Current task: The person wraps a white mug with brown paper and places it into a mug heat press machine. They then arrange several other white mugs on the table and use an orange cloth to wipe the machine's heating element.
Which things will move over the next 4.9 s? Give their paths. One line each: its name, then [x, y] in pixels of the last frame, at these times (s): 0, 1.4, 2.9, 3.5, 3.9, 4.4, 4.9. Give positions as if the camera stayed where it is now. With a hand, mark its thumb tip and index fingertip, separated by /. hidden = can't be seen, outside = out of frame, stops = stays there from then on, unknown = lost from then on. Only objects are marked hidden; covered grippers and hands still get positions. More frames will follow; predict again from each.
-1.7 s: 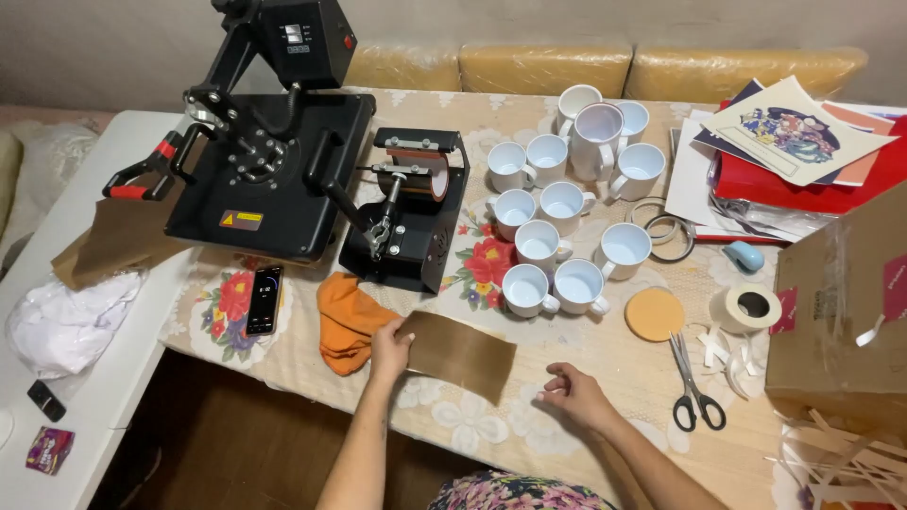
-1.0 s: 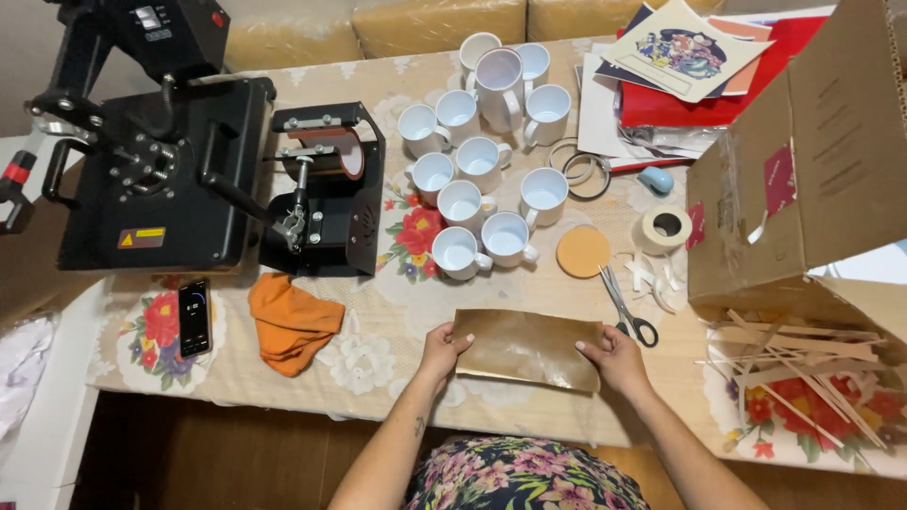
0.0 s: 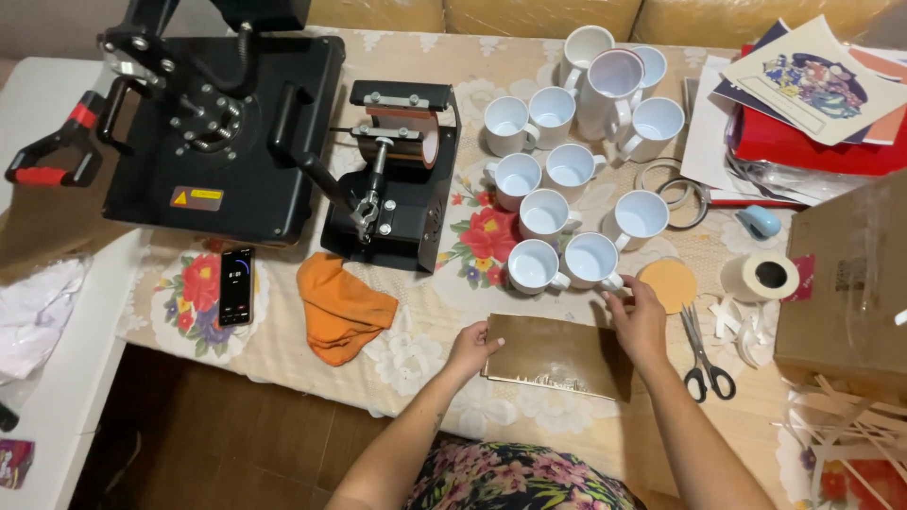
brown paper wrapping sheet: [556, 354] [586, 349] [570, 325] [552, 347] [549, 361] [562, 330] [549, 324]
white mug: [591, 262] [574, 358] [557, 340] [549, 352] [554, 369] [560, 324] [549, 334]
left hand: [508, 342]/[504, 326] [544, 335]/[545, 336] [522, 308]/[545, 314] [526, 327]/[540, 299] [545, 328]/[569, 307] [541, 383]/[535, 299] [538, 365]/[538, 317]
right hand: [605, 294]/[620, 278] [584, 345]/[580, 354] [593, 335]/[577, 338] [648, 338]/[643, 319] [588, 383]/[577, 324] [570, 358]/[580, 335] [565, 352]/[566, 331]

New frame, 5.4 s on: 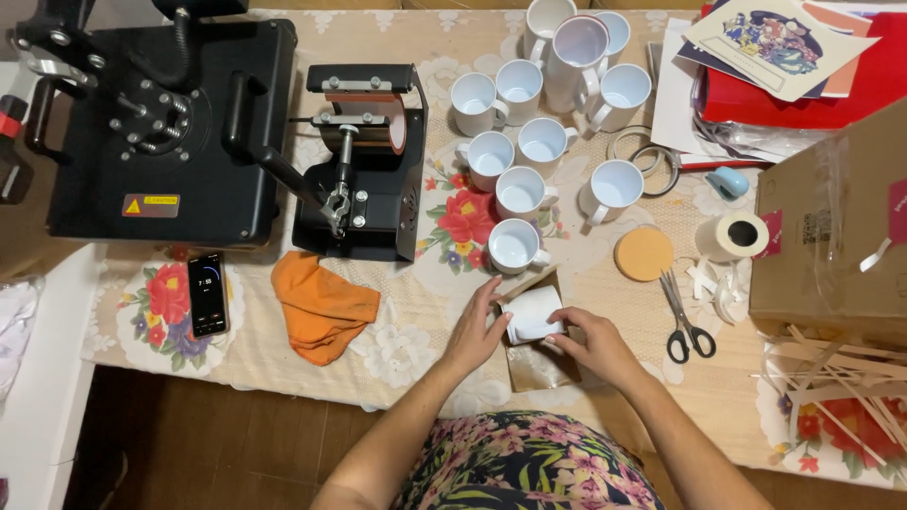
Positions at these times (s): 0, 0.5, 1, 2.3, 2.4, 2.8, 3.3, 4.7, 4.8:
left hand: [507, 314]/[499, 278] [516, 307]/[520, 306] [521, 316]/[525, 313] [527, 325]/[532, 310] [526, 322]/[531, 306] [520, 319]/[524, 306] [526, 329]/[530, 311] [544, 382]/[534, 302] [528, 365]/[536, 302]
right hand: [551, 339]/[550, 320] [558, 334]/[553, 320] [563, 331]/[577, 296] [563, 368]/[563, 346] [557, 379]/[557, 357] [564, 374]/[563, 365] [559, 321]/[562, 318] [548, 328]/[559, 315] [548, 328]/[558, 315]

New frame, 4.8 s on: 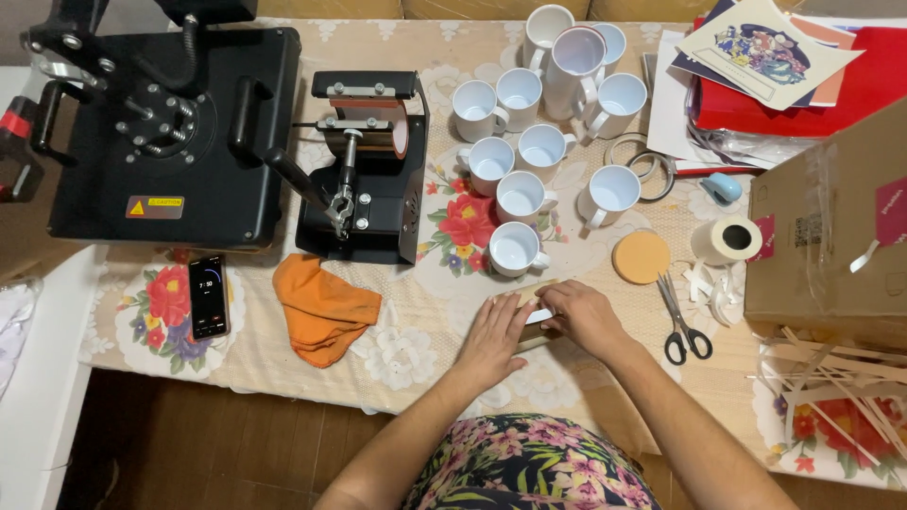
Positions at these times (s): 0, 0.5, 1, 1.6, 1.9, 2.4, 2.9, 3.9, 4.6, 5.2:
brown paper wrapping sheet: [533, 324] [529, 318] [524, 319] [519, 296] [504, 293] [474, 296] [465, 303] [559, 344] [524, 328] [485, 310]
white mug: [534, 317] [529, 316] [524, 313] [524, 295] [509, 293] [476, 281] [468, 291] [559, 335] [523, 318] [483, 300]
left hand: [524, 364]/[532, 301] [519, 339]/[513, 279] [517, 331]/[505, 275] [494, 267]/[479, 255] [488, 304]/[486, 255] [483, 319]/[489, 274] [479, 333]/[496, 283] [487, 239]/[478, 225] [487, 158]/[454, 146] [470, 331]/[441, 259]
right hand: [543, 327]/[553, 314] [541, 327]/[547, 314] [543, 324]/[548, 313] [539, 303]/[554, 305] [535, 305]/[552, 307] [503, 317]/[514, 300] [496, 347]/[521, 327] [590, 360]/[611, 361] unknown

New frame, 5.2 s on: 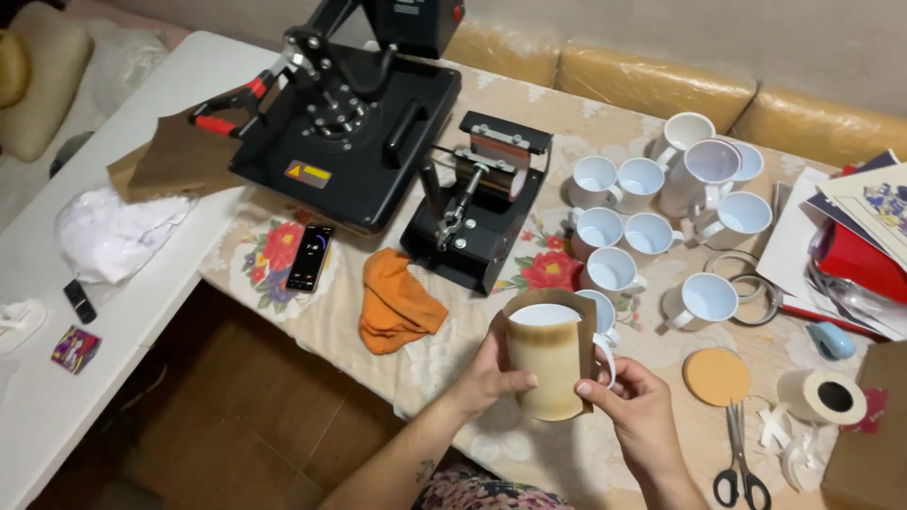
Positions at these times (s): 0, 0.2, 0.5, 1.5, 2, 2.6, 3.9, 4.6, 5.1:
brown paper wrapping sheet: [548, 361] [523, 388] [536, 403] [464, 296] [453, 299] [450, 281] [491, 260] [507, 240] [542, 209]
white mug: [550, 351] [523, 378] [545, 401] [482, 304] [455, 303] [449, 258] [495, 243] [479, 242] [540, 187]
left hand: [533, 372]/[526, 301] [523, 408]/[516, 321] [525, 401]/[546, 354] [452, 274]/[494, 285] [464, 293]/[508, 296] [380, 232]/[476, 204] [491, 268]/[490, 205] [459, 272]/[499, 206] [421, 162]/[422, 149]
right hand: [577, 384]/[596, 383] [558, 409]/[577, 406] [556, 456]/[577, 437] [512, 313]/[486, 284] [442, 321]/[450, 314] [479, 312]/[506, 291] [516, 281]/[531, 276] [511, 284]/[522, 267] [567, 216]/[581, 202]

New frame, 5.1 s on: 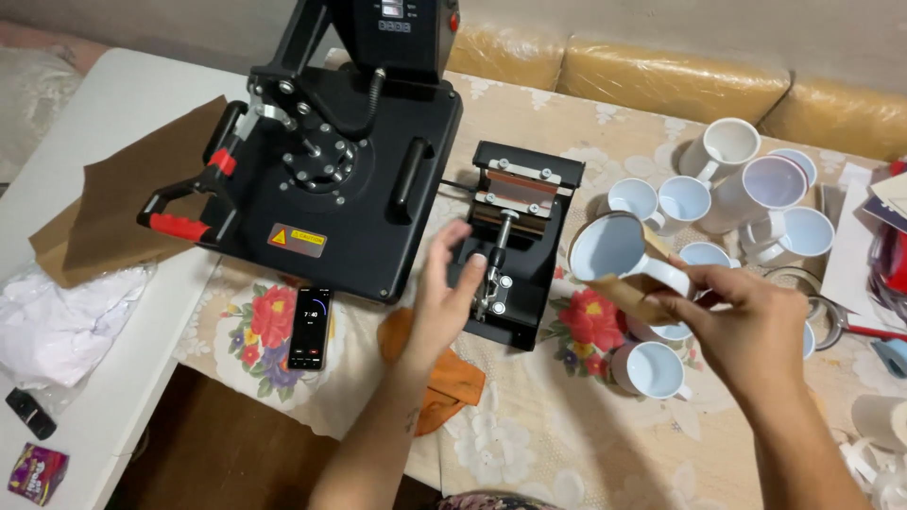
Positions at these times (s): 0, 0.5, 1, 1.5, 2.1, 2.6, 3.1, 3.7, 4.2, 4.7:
brown paper wrapping sheet: [624, 288] [607, 230] [588, 231] [582, 233] [554, 214] [528, 205] [512, 204] [508, 199] stops
white mug: [616, 259] [605, 210] [588, 216] [582, 220] [553, 209] [527, 200] [512, 199] stops
mug press lever with black grip: [472, 276] [446, 384] [461, 394] [466, 392] [466, 392] [469, 393] [468, 393] [469, 397] [456, 403] [454, 372]
left hand: [474, 258]/[463, 229] [458, 403]/[468, 401] [459, 425]/[453, 387] [464, 419]/[462, 387] [463, 418]/[464, 388] [466, 420]/[466, 389] [466, 421]/[464, 390] [469, 425]/[459, 392] [475, 426]/[451, 391] [473, 360]/[480, 358]
right hand: [659, 297]/[678, 281] [631, 225]/[647, 213] [616, 220]/[625, 226] [602, 222]/[612, 227] [562, 220]/[577, 214] [551, 199]/[551, 202] [540, 200]/[536, 201] [533, 194]/[525, 188] [513, 196]/[525, 198] [516, 185]/[522, 191]

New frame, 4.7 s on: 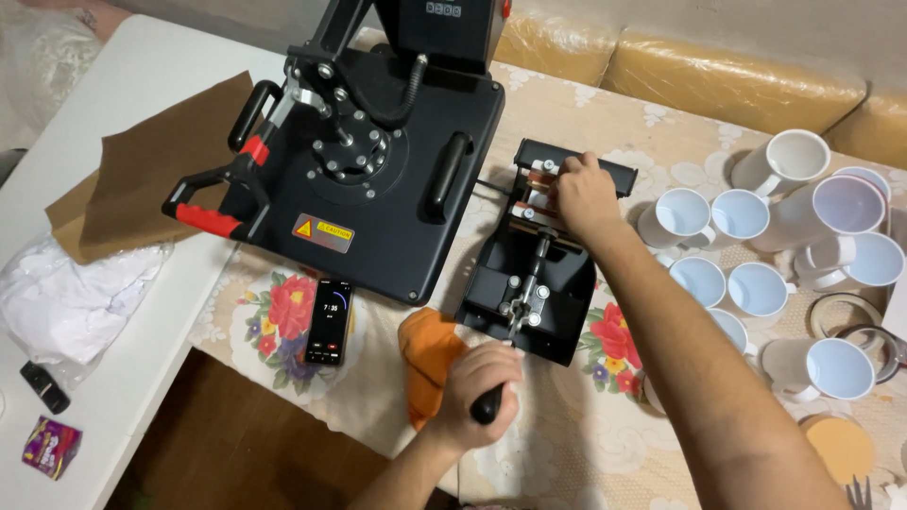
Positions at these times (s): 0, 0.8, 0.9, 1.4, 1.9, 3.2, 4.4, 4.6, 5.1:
brown paper wrapping sheet: [543, 198] [543, 189] [543, 188] [543, 186] [567, 221] stops
mug press lever with black grip: [492, 394] [548, 227] [549, 222] [552, 214] [538, 220] [537, 225] [536, 231] [533, 230] [523, 227]
left hand: [513, 383]/[521, 380] [559, 235]/[560, 243] [560, 229]/[560, 237] [563, 220]/[563, 228] [556, 215]/[555, 220] [545, 194]/[549, 227] [547, 198]/[547, 230] [549, 201]/[549, 234] [538, 202]/[539, 231]
right hand: [556, 188]/[561, 195] [553, 181]/[562, 180] [552, 182]/[562, 181] [557, 199]/[559, 176] [703, 395]/[702, 378] [731, 483]/[734, 456] [750, 467]/[740, 451] [782, 436]/[774, 423] outside

